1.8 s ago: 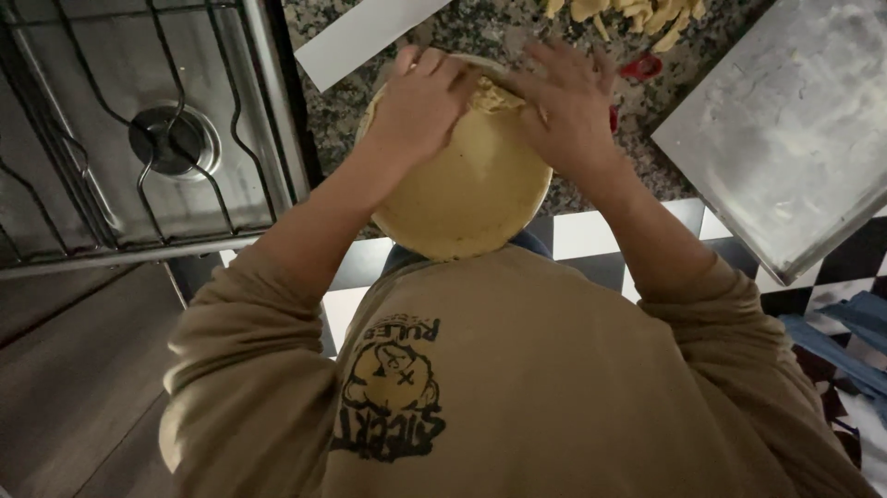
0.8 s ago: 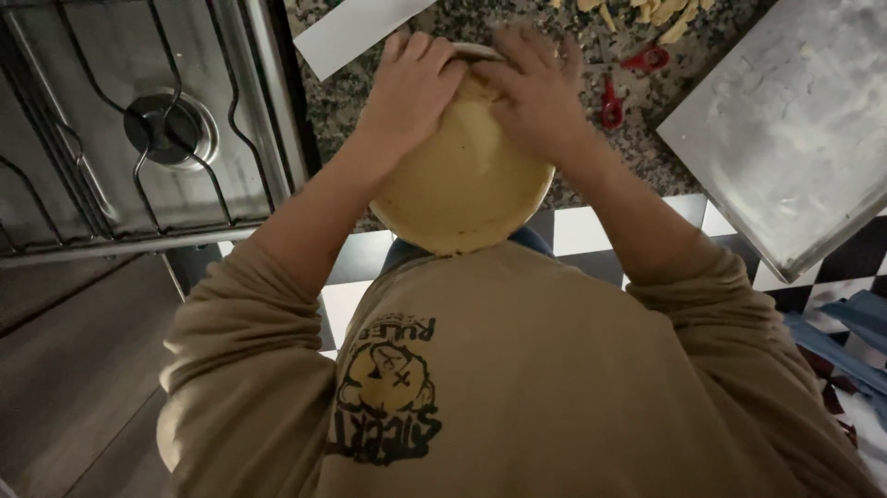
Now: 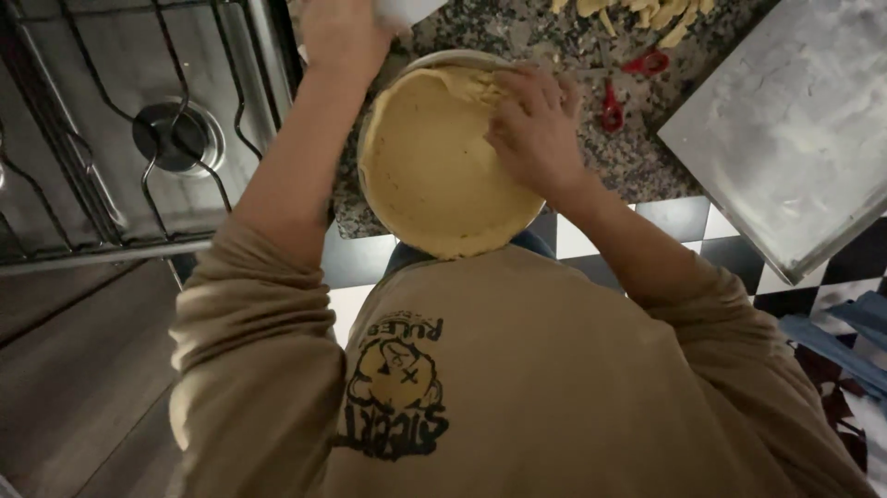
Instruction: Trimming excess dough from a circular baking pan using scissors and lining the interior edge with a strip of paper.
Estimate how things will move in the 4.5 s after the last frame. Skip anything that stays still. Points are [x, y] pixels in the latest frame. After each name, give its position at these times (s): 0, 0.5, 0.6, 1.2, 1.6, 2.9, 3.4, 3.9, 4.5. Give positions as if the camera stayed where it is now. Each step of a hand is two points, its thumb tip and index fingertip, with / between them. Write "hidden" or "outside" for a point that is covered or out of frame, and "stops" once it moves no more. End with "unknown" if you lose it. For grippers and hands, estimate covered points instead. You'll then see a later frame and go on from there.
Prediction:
white paper strip: [409, 10] [460, 26] [481, 44] [478, 56] [476, 53] [500, 53] [504, 60] [525, 70] [529, 79]
left hand: [390, 11]/[371, 4] [409, 32]/[425, 12] [413, 39]/[437, 28] [433, 50]/[444, 41] [436, 51]/[446, 39] [462, 34]/[484, 13] unknown
right hand: [492, 134]/[501, 122] [581, 63]/[592, 16] [568, 57]/outside [545, 89]/[557, 89] [539, 87]/[548, 93] [541, 97]/[552, 96] [544, 104]/[560, 95] [539, 94]/[558, 85] [534, 103]/[554, 84]

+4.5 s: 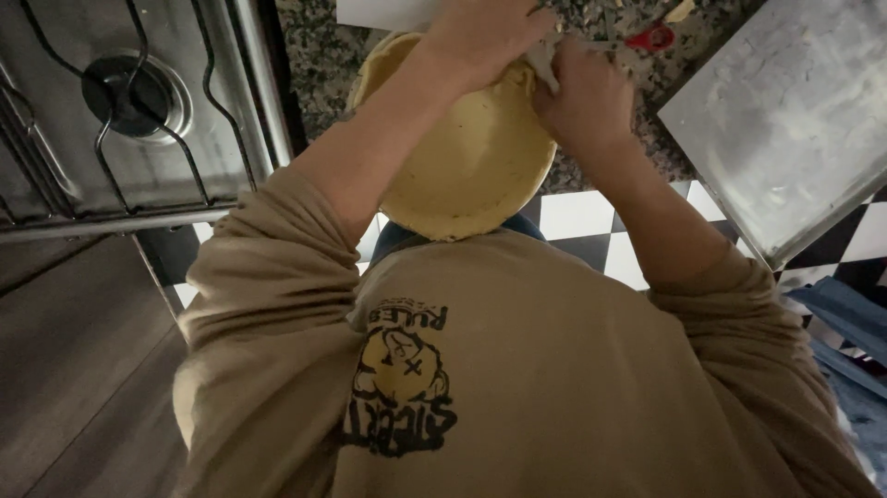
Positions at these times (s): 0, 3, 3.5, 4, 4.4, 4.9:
white paper strip: [538, 58] [449, 40] [439, 40] [435, 44] stops
right hand: [541, 84]/[563, 65] [458, 52]/[454, 27] unknown

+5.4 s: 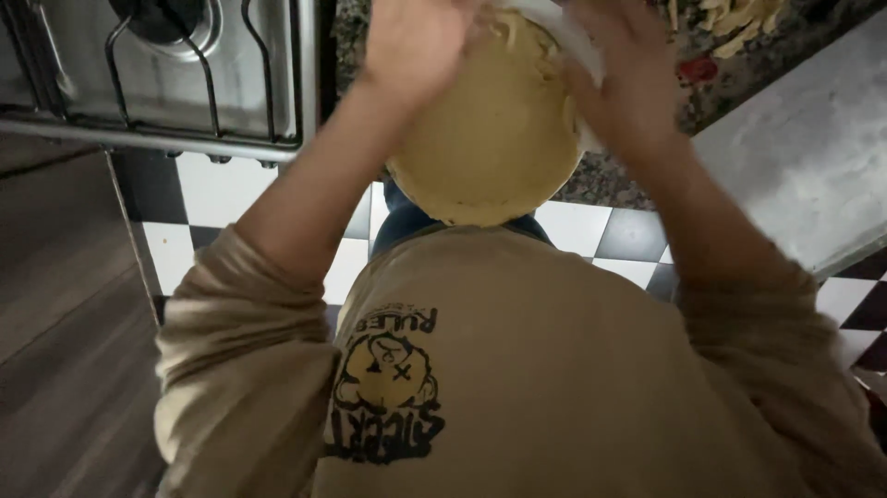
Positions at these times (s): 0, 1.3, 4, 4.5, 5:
white paper strip: [552, 19] [464, 33] [452, 19] [455, 7] [368, 1]
round baking pan lined with dough: [482, 118] [376, 113] [393, 120] [406, 112] [403, 113]
right hand: [563, 59]/[567, 14] [470, 106]/[469, 49] [450, 46]/[469, 18] [459, 46]/outside outside

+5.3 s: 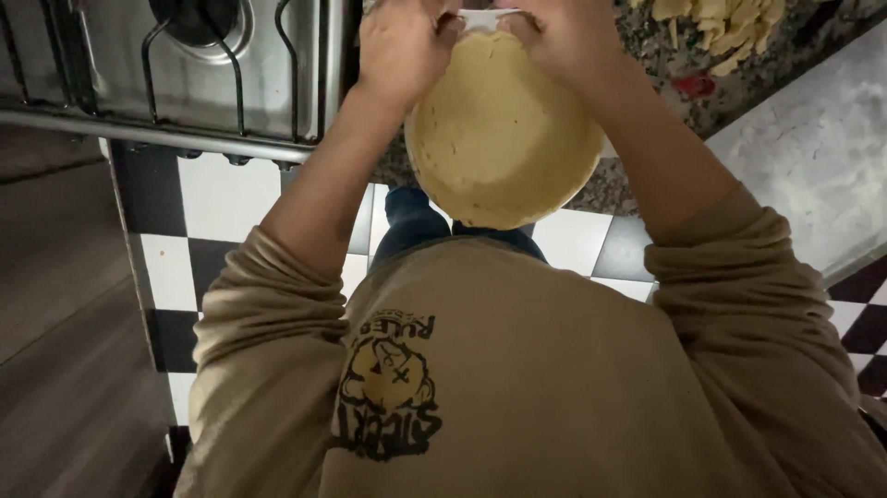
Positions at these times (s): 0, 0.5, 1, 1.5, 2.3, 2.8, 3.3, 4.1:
white paper strip: [484, 19] [492, 19] [491, 19] [489, 23] hidden hidden hidden [554, 18]
left hand: [461, 22]/[450, 7] [448, 65]/[460, 35] [455, 67]/[467, 36] [451, 69]/[467, 41] [476, 69]/[488, 13] [479, 53]/[487, 18] [480, 54]/[494, 12] [496, 56]/[509, 24]
right hand: [508, 19]/[507, 8] [504, 26]/[506, 10] [514, 26]/[514, 13] [526, 21]/[530, 15] unknown

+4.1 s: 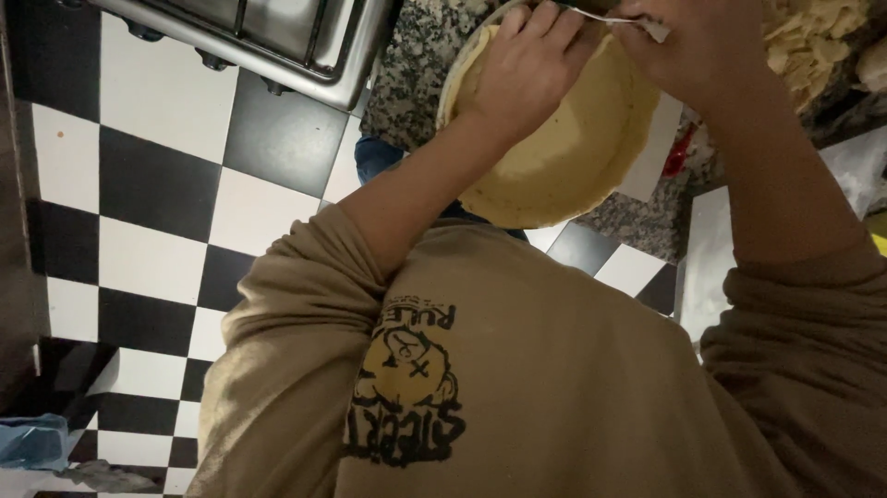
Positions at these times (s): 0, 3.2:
white paper strip: [644, 26] outside
left hand: [567, 51]/[593, 20] [532, 40]/outside
right hand: [635, 30]/[628, 21] [614, 4]/outside

